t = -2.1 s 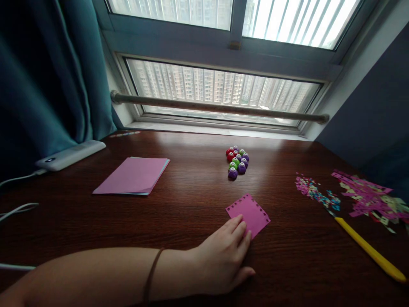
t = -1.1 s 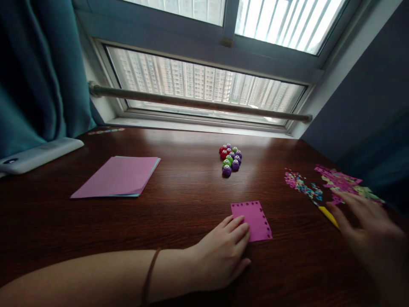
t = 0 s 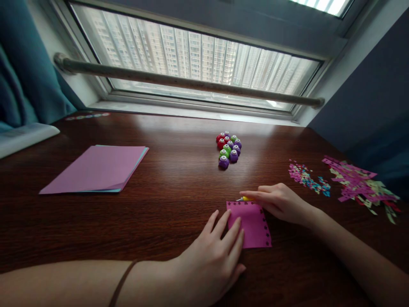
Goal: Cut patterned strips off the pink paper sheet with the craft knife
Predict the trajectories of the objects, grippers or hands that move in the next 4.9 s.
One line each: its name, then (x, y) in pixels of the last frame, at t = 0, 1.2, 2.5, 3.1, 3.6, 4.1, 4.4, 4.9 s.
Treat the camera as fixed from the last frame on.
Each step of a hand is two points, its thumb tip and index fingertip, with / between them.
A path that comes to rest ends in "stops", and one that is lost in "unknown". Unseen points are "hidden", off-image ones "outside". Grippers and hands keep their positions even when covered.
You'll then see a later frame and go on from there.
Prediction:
small pink paper sheet: (249, 224) (247, 225) (247, 223) (248, 224) (247, 225) (247, 226) (245, 231) (245, 233)
yellow craft knife: (249, 199) (243, 199) (270, 200) (277, 202) (281, 203) (246, 180) (236, 180) (236, 180)
pink punched paper strip: hidden hidden hidden (243, 203) (243, 203) (241, 203) (243, 208) (248, 213)
left hand: (242, 263)/(246, 232) (245, 263)/(245, 239) (246, 263)/(245, 241) (246, 263)/(244, 242) (245, 263)/(243, 242) (242, 264)/(244, 239) (237, 265)/(239, 243) (238, 265)/(239, 246)
right hand: (256, 200)/(241, 193) (255, 207)/(241, 201) (282, 206)/(265, 201) (290, 207)/(274, 202) (293, 208)/(277, 201) (247, 198)/(246, 177) (234, 201)/(238, 178) (234, 200)/(238, 178)

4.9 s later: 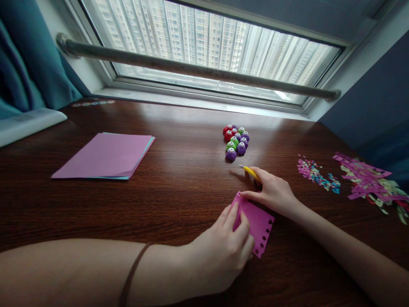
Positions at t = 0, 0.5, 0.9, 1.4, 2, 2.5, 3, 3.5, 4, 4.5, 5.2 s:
small pink paper sheet: (253, 225) (251, 224) (248, 230) (246, 230) (252, 235) (251, 230) (253, 231) (253, 233) stops
yellow craft knife: (251, 172) (248, 172) (248, 173) (262, 179) (257, 190) (333, 151) (362, 140) (253, 204) stops
pink punched paper strip: (256, 206) (255, 204) (254, 203) (254, 201) (246, 194) (316, 160) hidden hidden hidden hidden hidden
left hand: (246, 255)/(246, 237) (250, 256)/(251, 235) (251, 259)/(246, 240) (252, 262)/(245, 233) (254, 271)/(242, 250) (254, 269)/(245, 246) (254, 265)/(249, 234) (254, 266)/(249, 233) (252, 266)/(249, 233) (253, 265)/(248, 233) (255, 272)/(245, 240)
right hand: (242, 192)/(247, 171) (239, 190)/(247, 171) (240, 188)/(248, 171) (251, 190)/(255, 187) (252, 196)/(253, 199) (322, 163)/(325, 165) (350, 145)/(347, 150) (260, 208)/(263, 212) stops

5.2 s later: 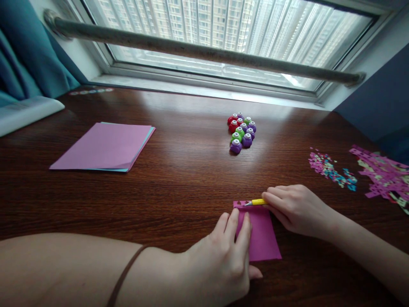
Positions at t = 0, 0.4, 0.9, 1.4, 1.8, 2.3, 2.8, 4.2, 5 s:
small pink paper sheet: (258, 233) (258, 232) (257, 233) (258, 235) (257, 237) (257, 237) (255, 237) (246, 235) (246, 237)
yellow craft knife: (259, 202) (273, 202) (292, 203) (277, 182) (247, 181) (260, 173) (265, 180) (295, 221) (287, 221)
pink punched paper strip: hidden hidden (251, 204) (251, 204) (245, 204) (251, 206) (249, 199) (261, 192) (261, 192)
left hand: (261, 273)/(250, 238) (260, 274)/(250, 237) (261, 276)/(250, 237) (260, 275)/(253, 238) (259, 276)/(253, 241) (259, 276)/(252, 243) (259, 275)/(251, 240) (263, 278)/(262, 245) (264, 276)/(263, 242)
right hand: (269, 205)/(270, 210) (283, 206)/(279, 207) (302, 207)/(300, 212) (269, 195)/(279, 195) (240, 195)/(255, 190) (250, 182)/(257, 185) (261, 205)/(268, 192) (304, 231)/(297, 223) (299, 230)/(290, 225)

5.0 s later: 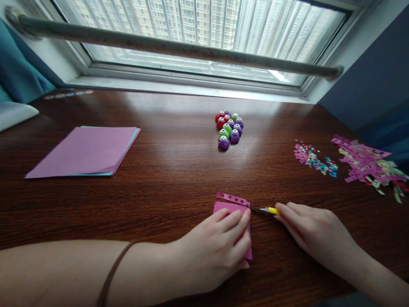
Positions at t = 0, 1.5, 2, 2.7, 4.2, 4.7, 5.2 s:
small pink paper sheet: (233, 229) (235, 230) (235, 233) (237, 231) (235, 231) (235, 231) (236, 240)
yellow craft knife: (273, 211) (253, 204) (238, 205) (236, 206) (273, 210) (269, 189) (248, 175)
left hand: (250, 263)/(250, 232) (241, 256)/(234, 225) (239, 254)/(234, 223) (235, 253)/(236, 223) (241, 265)/(233, 227) (240, 266)/(233, 228) (240, 276)/(234, 244)
right hand: (284, 218)/(277, 214) (258, 211)/(258, 211) (247, 212)/(248, 216) (247, 212)/(246, 215) (283, 216)/(279, 215) (262, 202)/(270, 196) (239, 195)/(253, 185)

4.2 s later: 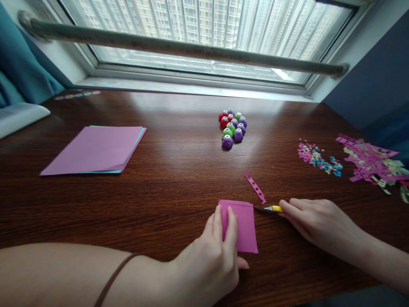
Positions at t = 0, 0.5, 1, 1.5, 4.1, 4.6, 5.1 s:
small pink paper sheet: (240, 228) (240, 227) (241, 237) (241, 236) (240, 232) (244, 211) (241, 189)
yellow craft knife: (277, 208) (274, 187) (252, 173) (264, 170) (397, 141) (317, 173) (333, 182)
plain pink paper strip: (236, 203) (236, 203) (234, 199) (248, 189) hidden hidden hidden
left hand: (246, 260)/(238, 224) (245, 262)/(238, 225) (246, 271)/(240, 240) (245, 270)/(240, 239) (242, 261)/(240, 234) (250, 260)/(243, 215) (251, 261)/(250, 219)
right hand: (287, 214)/(283, 213) (266, 200)/(274, 195) (243, 193)/(257, 183) (258, 179)/(259, 181) (383, 146)/(384, 145) (316, 178)/(313, 169) (328, 186)/(325, 181)

